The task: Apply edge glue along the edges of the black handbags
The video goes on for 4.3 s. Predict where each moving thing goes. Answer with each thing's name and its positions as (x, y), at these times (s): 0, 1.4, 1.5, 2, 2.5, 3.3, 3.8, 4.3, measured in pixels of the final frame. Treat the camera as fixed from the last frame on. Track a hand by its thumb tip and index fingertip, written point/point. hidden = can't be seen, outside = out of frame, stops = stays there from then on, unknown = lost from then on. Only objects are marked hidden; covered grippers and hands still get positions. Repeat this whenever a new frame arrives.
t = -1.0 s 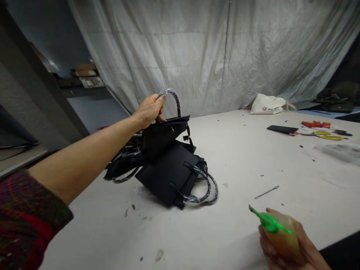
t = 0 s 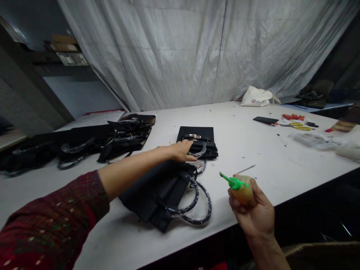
glue bottle with green nozzle: (241, 191) (246, 192) (247, 193) (252, 172) (243, 174) (226, 184) (240, 163) (217, 153)
black handbag with gold clasp: hidden (195, 145) (195, 144) (195, 159) (195, 166) (194, 175) (197, 171) (189, 159)
right hand: (250, 180)/(239, 178) (255, 185)/(246, 183) (258, 186)/(249, 184) (265, 159)/(247, 158) (256, 162)/(239, 162) (233, 163)/(211, 169) (247, 145)/(222, 148) (224, 139)/(209, 142)

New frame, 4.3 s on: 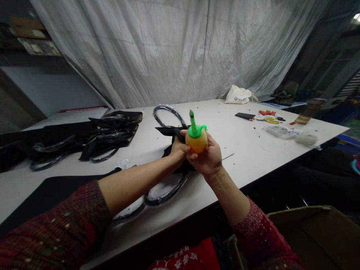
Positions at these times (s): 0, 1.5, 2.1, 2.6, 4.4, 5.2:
glue bottle with green nozzle: (196, 140) (213, 142) (206, 138) (228, 137) (253, 177) (244, 169)
black handbag with gold clasp: (174, 149) (181, 154) (185, 143) (183, 141) hidden (178, 193)
left hand: (194, 142)/(193, 138) (190, 142)/(188, 136) (182, 128)/(178, 127) (191, 111)/(183, 100) unknown
right hand: (202, 127)/(189, 130) (216, 133)/(201, 130) (211, 130)/(196, 127) (229, 129)/(213, 121) (259, 171)/(258, 170) (245, 165)/(247, 162)

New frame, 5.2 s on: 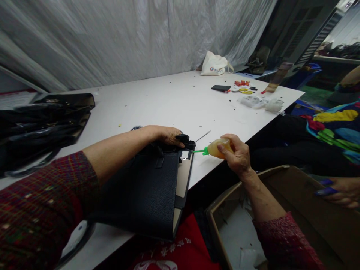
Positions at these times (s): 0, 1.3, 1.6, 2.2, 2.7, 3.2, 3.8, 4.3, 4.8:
glue bottle with green nozzle: (218, 149) (219, 157) (218, 160) (218, 172) (217, 178) (218, 185) (216, 183) (201, 163) (196, 164)
black handbag with gold clasp: (147, 189) (147, 189) (147, 188) (149, 187) (148, 187) (146, 186) (143, 177) (132, 151) (125, 157)
left hand: (182, 147)/(181, 144) (182, 147)/(181, 147) (182, 147)/(183, 146) (181, 147)/(183, 146) (181, 147)/(181, 146) (181, 147)/(177, 146) (174, 139)/(171, 139) (153, 118)/(158, 117) unknown
right hand: (219, 145)/(221, 139) (219, 150)/(220, 145) (218, 155)/(219, 149) (217, 167)/(217, 158) (218, 176)/(218, 167) (220, 184)/(219, 173) (216, 180)/(217, 170) (200, 163)/(203, 151) (194, 165)/(195, 153)

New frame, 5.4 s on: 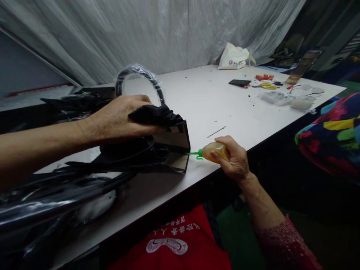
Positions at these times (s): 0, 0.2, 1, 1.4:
left hand: (162, 127)/(157, 124) (161, 129)/(159, 126) (156, 120)/(154, 116) (158, 118)/(156, 115)
right hand: (210, 152)/(213, 141) (209, 150)/(212, 139) (209, 143)/(211, 136) (209, 143)/(212, 136)

